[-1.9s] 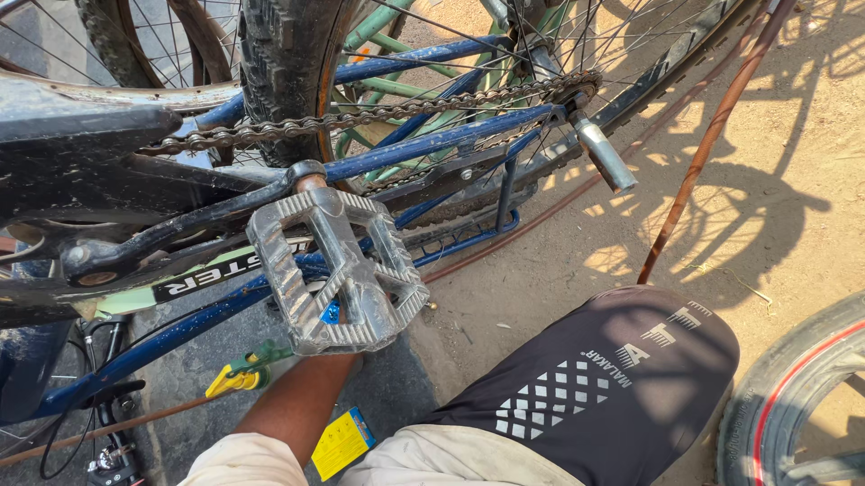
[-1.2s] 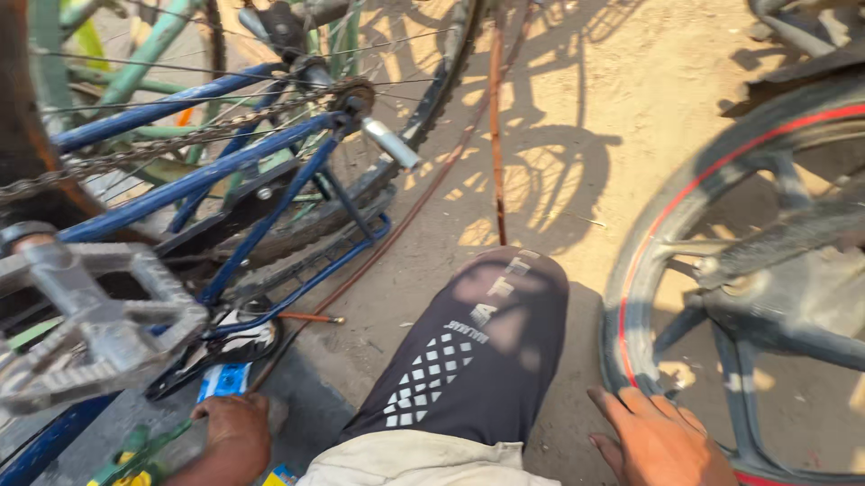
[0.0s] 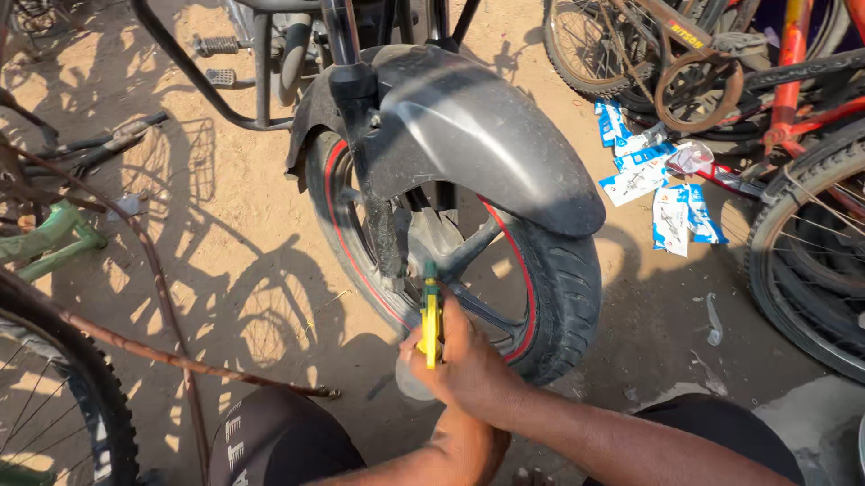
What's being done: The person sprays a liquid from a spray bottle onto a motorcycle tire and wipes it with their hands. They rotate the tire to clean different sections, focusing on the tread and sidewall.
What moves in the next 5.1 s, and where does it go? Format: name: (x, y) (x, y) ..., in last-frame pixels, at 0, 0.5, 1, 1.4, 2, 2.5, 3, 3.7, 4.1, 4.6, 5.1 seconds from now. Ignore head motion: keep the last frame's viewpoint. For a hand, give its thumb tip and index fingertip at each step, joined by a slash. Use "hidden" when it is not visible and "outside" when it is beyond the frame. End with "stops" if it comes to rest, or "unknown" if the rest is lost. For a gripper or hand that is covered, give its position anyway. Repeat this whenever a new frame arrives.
spray bottle with yellow and green trigger: (424, 348) outside outside outside outside outside outside outside outside outside outside
motorcycle front wheel with red rim stripe: (453, 250) (480, 251) (528, 281) (576, 310) (508, 354) (498, 339) (481, 325) (502, 345) (508, 352) (521, 352) (521, 361)
left hand: (475, 368)/(469, 341) (518, 366)/(517, 355) (581, 347)/(560, 301) (562, 337)/(559, 305) (459, 349)/(479, 338) (450, 337)/(464, 332) (441, 328)/(463, 326) (464, 335)/(489, 328) (468, 339)/(493, 331) (480, 341)/(490, 338) outside
right hand: (406, 356)/(419, 299) outside outside outside (794, 409)/(780, 401) (756, 427)/(726, 400) outside/(844, 457) outside/(602, 466) outside outside outside

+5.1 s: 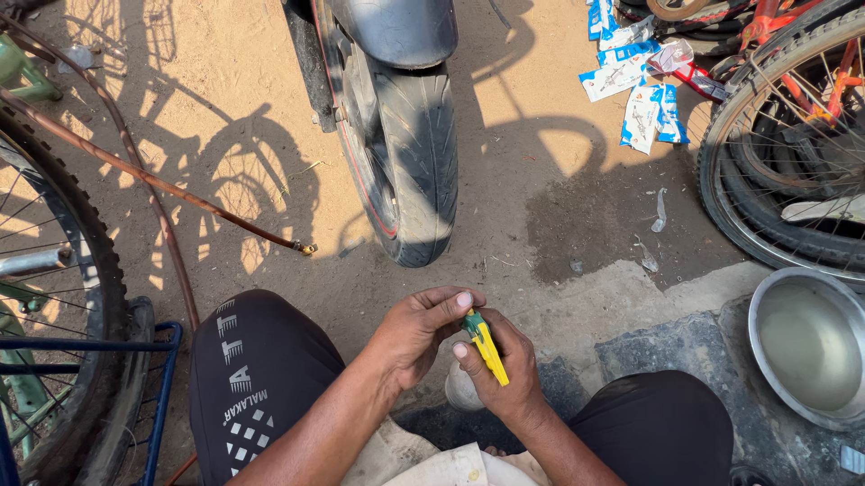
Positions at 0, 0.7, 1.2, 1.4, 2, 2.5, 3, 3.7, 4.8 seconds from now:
spray bottle with yellow and green trigger: (473, 364) (475, 362) (484, 339) (486, 337) (473, 341) (474, 340) (470, 335) (482, 287) (456, 354)
left hand: (467, 298)/(476, 303) (471, 301)/(477, 302) (395, 255)/(419, 272) (395, 253)/(415, 269) (415, 267)/(431, 288) (445, 308)/(475, 319) (440, 302)/(470, 309) (438, 250)/(478, 274) (288, 163)/(276, 167)
right hand: (452, 343)/(467, 310) (450, 338)/(472, 336) (472, 289)/(478, 280) (459, 261)/(477, 269) (458, 271)/(471, 261) (458, 281)/(475, 274) (440, 277)/(460, 266) (448, 190)/(473, 199) (431, 345)/(450, 332)

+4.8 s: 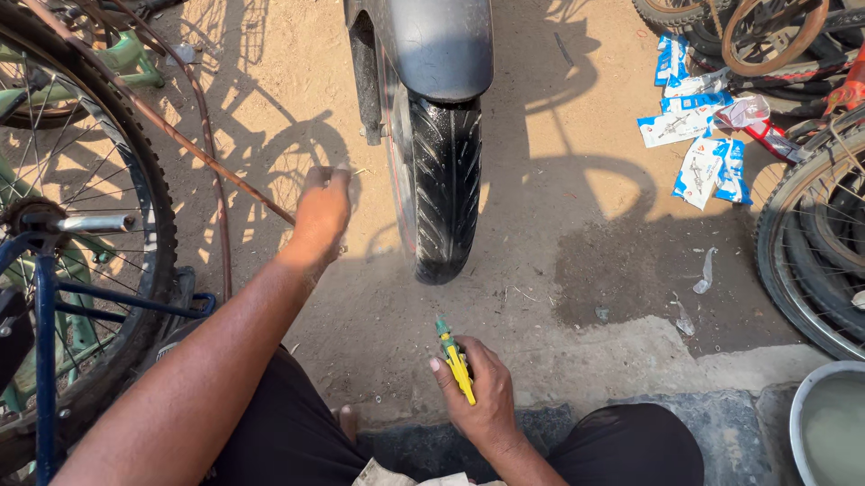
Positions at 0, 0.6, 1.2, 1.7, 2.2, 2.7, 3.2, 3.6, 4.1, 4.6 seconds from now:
spray bottle with yellow and green trigger: (457, 371) (416, 358) (463, 383) (458, 334) (504, 275) (454, 388) (458, 379) (454, 376) (491, 392) (507, 392)
motorcycle front wheel with red rim stripe: (435, 175) (441, 184) (440, 178) (441, 188) (434, 179) (451, 186) (449, 184) stops
left hand: (343, 171)/(334, 173) (385, 119)/(382, 126) (376, 106)/(384, 128) (378, 105)/(388, 130) (376, 105)/(366, 125) (377, 106)/(376, 125) (376, 106)/(384, 126) (372, 102)/(386, 124) (370, 104)/(382, 129) (370, 104)/(383, 131)
right hand: (434, 357)/(456, 349) (395, 346)/(423, 339) (453, 338)/(469, 352) (440, 292)/(486, 291) (470, 228)/(530, 228) (425, 367)/(460, 356) (427, 363)/(462, 368) (428, 362)/(458, 362) (470, 340)/(488, 355) (481, 339)/(496, 349)

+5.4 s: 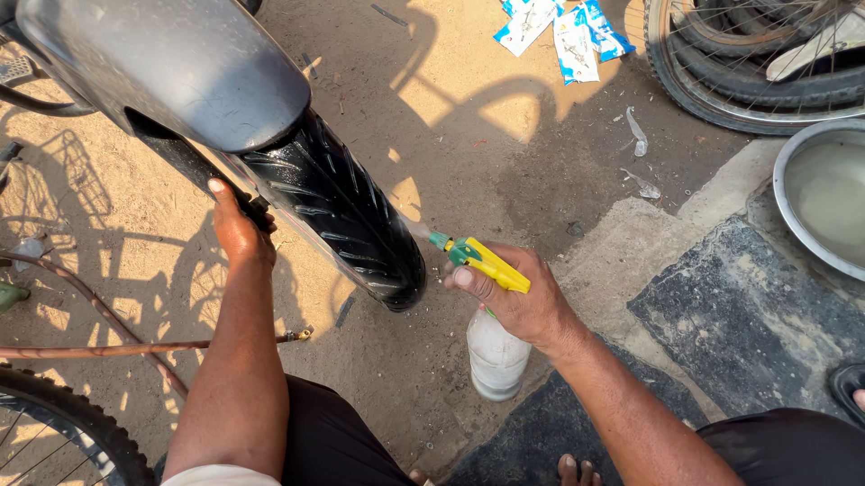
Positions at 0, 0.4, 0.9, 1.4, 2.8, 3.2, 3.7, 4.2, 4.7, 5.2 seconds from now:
spray bottle with yellow and green trigger: (496, 317) (492, 285) (472, 305) (433, 264) (450, 394) (486, 393) (505, 372) (505, 371) (484, 320) (496, 346)
motorcycle front wheel with red rim stripe: (338, 209) (340, 217) (348, 209) (331, 222) (347, 212) (342, 214) (320, 206) (341, 221) stops
right hand: (457, 278)/(455, 277) (439, 223)/(449, 231) (434, 277)/(461, 249) (365, 216)/(422, 198) (418, 401)/(448, 388) (434, 374)/(470, 376) (455, 341)/(474, 340) (448, 329)/(471, 331) (422, 281)/(449, 271) (431, 322)/(467, 317)

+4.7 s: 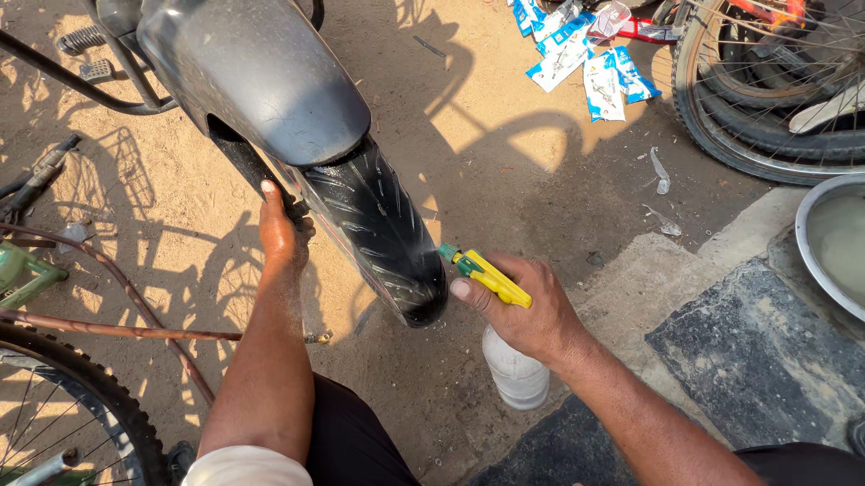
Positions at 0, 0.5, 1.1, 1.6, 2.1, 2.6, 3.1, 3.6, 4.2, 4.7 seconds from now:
spray bottle with yellow and green trigger: (508, 331) (516, 358) (479, 338) (461, 278) (482, 363) (459, 378) (473, 390) (499, 400) (524, 382) (530, 359)
right hand: (454, 289)/(476, 282) (457, 329)/(490, 328) (435, 321)/(478, 296) (384, 219)/(453, 193) (426, 375)/(450, 303) (408, 379)/(450, 357) (432, 405)/(471, 392) (454, 397)/(491, 391) (478, 355)/(504, 356) (478, 331)/(497, 329)

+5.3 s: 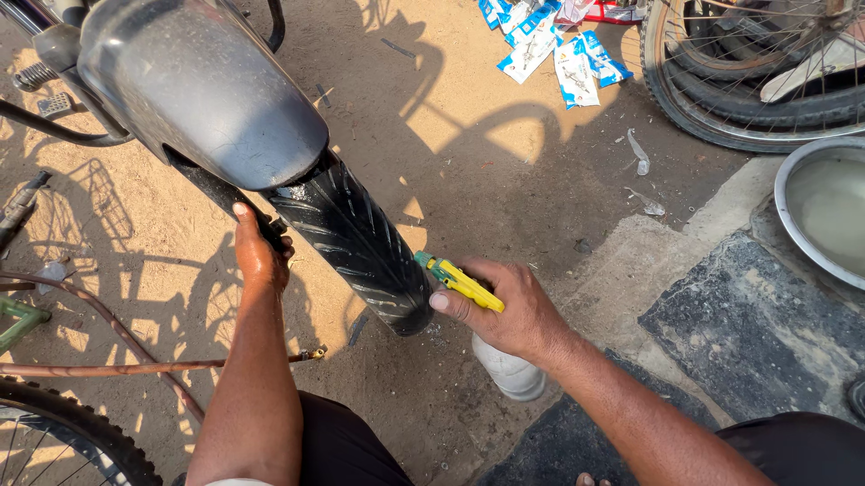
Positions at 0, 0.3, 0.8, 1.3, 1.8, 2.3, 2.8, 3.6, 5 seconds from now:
spray bottle with yellow and green trigger: (495, 331) (491, 323) (472, 291) (514, 352) (520, 387) (468, 359) (452, 314) (455, 392) (541, 350)
left hand: (232, 207)/(265, 221) (233, 208)/(265, 223) (235, 208)/(265, 223) (236, 207)/(266, 218) (232, 205)/(264, 219) (239, 203)/(265, 216) (242, 200)/(262, 210) (238, 201)/(268, 213) (234, 241)/(286, 253)
right hand: (435, 302)/(460, 300) (425, 282)/(457, 287) (400, 244)/(429, 241) (452, 327)/(477, 319) (457, 344)/(492, 342) (430, 329)/(461, 298) (394, 268)/(449, 249) (414, 406)/(456, 382) (469, 314)/(500, 309)

